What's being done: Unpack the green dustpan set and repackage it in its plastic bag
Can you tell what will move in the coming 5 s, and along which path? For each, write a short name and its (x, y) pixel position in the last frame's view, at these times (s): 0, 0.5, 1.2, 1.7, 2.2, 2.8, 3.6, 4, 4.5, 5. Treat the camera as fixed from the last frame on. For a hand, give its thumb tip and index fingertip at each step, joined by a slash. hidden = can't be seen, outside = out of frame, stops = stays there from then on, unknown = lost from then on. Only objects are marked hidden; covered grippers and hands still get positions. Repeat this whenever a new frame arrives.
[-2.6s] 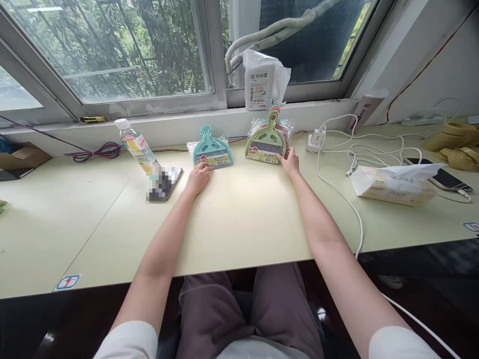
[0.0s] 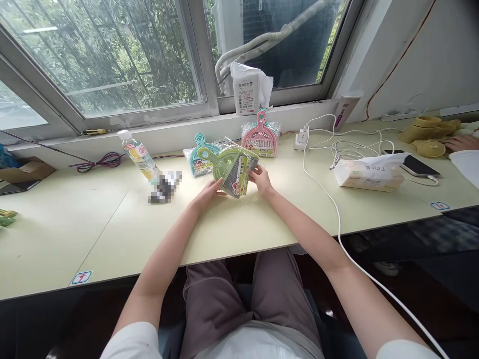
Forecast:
green dustpan: (231, 168) (231, 169) (228, 183) (227, 183) (238, 173) (232, 171) (228, 179) (232, 183) stops
small green brush with gray bristles: (231, 167) (231, 169) (229, 182) (228, 182) (238, 173) (232, 171) (229, 180) (233, 184) stops
colorful paper label: (241, 175) (244, 177) (243, 185) (241, 186) (250, 177) (245, 178) (270, 182) (281, 179) (292, 178) (304, 185)
clear plastic bag: (233, 170) (231, 171) (223, 183) (212, 180) (187, 185) stops
left hand: (223, 179)/(228, 179) (212, 170)/(222, 174) (205, 172)/(211, 174) (203, 172)/(202, 174) (166, 179)/(166, 177) (220, 174)/(224, 171) (213, 173)/(217, 172) (218, 176)/(222, 174) (221, 177)/(224, 174) (221, 178)/(221, 171)
right hand: (245, 168)/(249, 166) (246, 168)/(250, 164) (242, 176)/(243, 171) (240, 177)/(241, 170) (251, 169)/(255, 165) (247, 169)/(250, 165) (277, 161)/(273, 167) (292, 164)/(291, 167) (305, 168)/(304, 168) (261, 163)/(257, 162)

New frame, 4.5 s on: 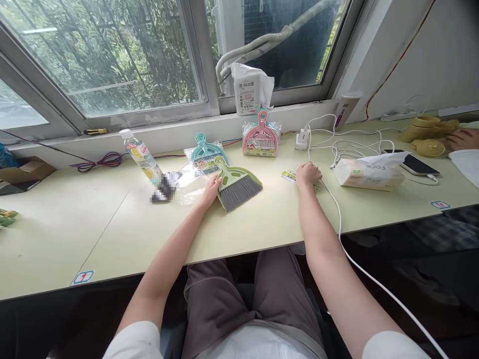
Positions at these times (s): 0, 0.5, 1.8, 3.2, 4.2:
green dustpan: (236, 184) (236, 184) (227, 177) (231, 193) (231, 193)
small green brush with gray bristles: (237, 185) (236, 185) (275, 174) (271, 184) (271, 184)
colorful paper label: (293, 177) (304, 182) stops
left hand: (223, 177)/(226, 174) (223, 177)/(223, 170) (208, 170)/(213, 167) (190, 171)/(199, 180) (200, 172)/(205, 183)
right hand: (306, 167)/(305, 168) (262, 163)/(259, 162) (273, 153)/(268, 166) (297, 148)/(286, 156) (276, 155)/(272, 164)

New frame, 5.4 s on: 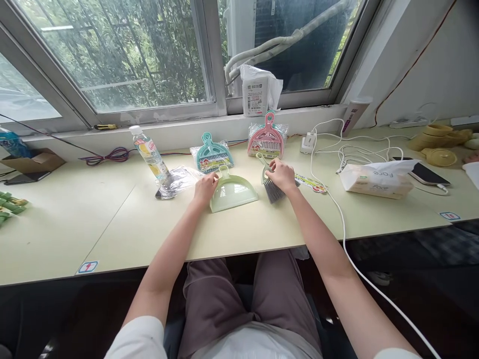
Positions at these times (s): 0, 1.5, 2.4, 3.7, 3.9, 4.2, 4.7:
green dustpan: (232, 192) (254, 196) (255, 192) (247, 186) (246, 185) (238, 183) (233, 181)
small green brush with gray bristles: (272, 182) (254, 189) (254, 184) (247, 183) (246, 181) (237, 179) (234, 178)
colorful paper label: (311, 183) (311, 183) (311, 183) (304, 181) (302, 180) (291, 179) (273, 177)
left hand: (217, 180)/(218, 179) (228, 186)/(236, 183) (229, 190)/(238, 186) (222, 180)/(229, 179) (220, 178)/(226, 178) (213, 178)/(217, 174) (215, 176)/(215, 168)
right hand: (269, 172)/(269, 167) (244, 187)/(239, 183) (246, 186)/(241, 184) (275, 175)/(272, 170) (276, 176)/(275, 170) (268, 178)/(272, 172) (256, 185)/(257, 175)

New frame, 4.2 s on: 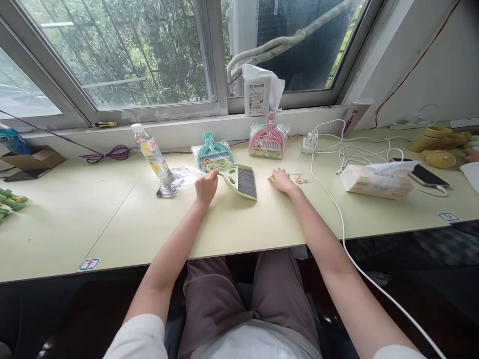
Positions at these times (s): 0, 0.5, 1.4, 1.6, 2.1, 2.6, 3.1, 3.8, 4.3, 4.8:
colorful paper label: (293, 178) (274, 176) (264, 176) (268, 176) (262, 171) (238, 178) (239, 189) (243, 183) (242, 191) (242, 192)
left hand: (214, 176)/(218, 172) (216, 175)/(217, 167) (222, 175)/(219, 167) (220, 172)/(216, 166) (230, 183)/(227, 170) (232, 183)/(232, 173) (227, 172)/(231, 173) (233, 186)/(232, 173) (234, 188)/(234, 174) (235, 193)/(234, 175)
right hand: (269, 178)/(273, 172) (256, 184)/(258, 175) (261, 177)/(255, 178) (261, 170)/(259, 172) (261, 160)/(258, 161) (254, 166)/(246, 178) (247, 189)/(239, 177) (251, 177)/(250, 173) (250, 181)/(247, 180) (250, 181)/(244, 178)

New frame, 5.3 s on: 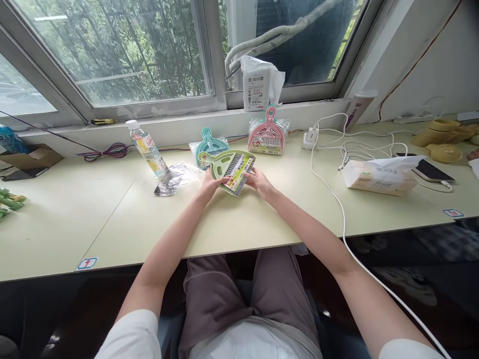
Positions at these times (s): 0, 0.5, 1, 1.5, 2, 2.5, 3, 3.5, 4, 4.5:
left hand: (230, 178)/(221, 161) (232, 180)/(221, 161) (231, 179)/(221, 161) (231, 179)/(221, 160) (231, 179)/(221, 160) (232, 179)/(221, 160) (229, 178)/(223, 162) (230, 179)/(223, 162) (229, 178)/(222, 162) (205, 170)/(200, 161)
right hand: (242, 173)/(244, 167) (240, 179)/(242, 172) (237, 181)/(240, 175) (237, 181)/(240, 174) (237, 181)/(238, 175) (238, 181)/(236, 178) (237, 181)/(235, 177) (238, 181)/(236, 177) (237, 181)/(235, 177) (240, 179)/(239, 175)

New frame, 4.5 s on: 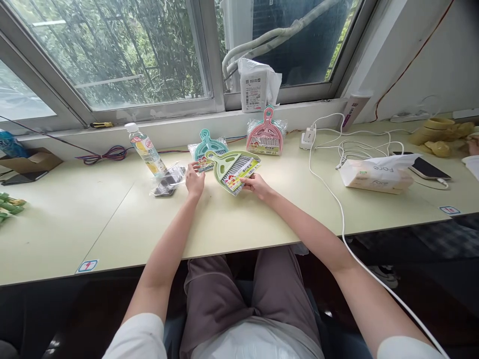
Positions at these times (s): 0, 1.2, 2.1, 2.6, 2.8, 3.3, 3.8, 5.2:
clear plastic bag: (174, 178) (161, 189) (188, 172) (169, 182) (173, 178) (196, 177) (196, 177) (201, 181)
left hand: (204, 172)/(200, 163) (192, 182)/(193, 172) (209, 177)/(210, 162) (196, 183)/(201, 179) (193, 180)/(200, 174) (210, 178)/(215, 165) (198, 181)/(201, 171) (194, 170)/(196, 173)

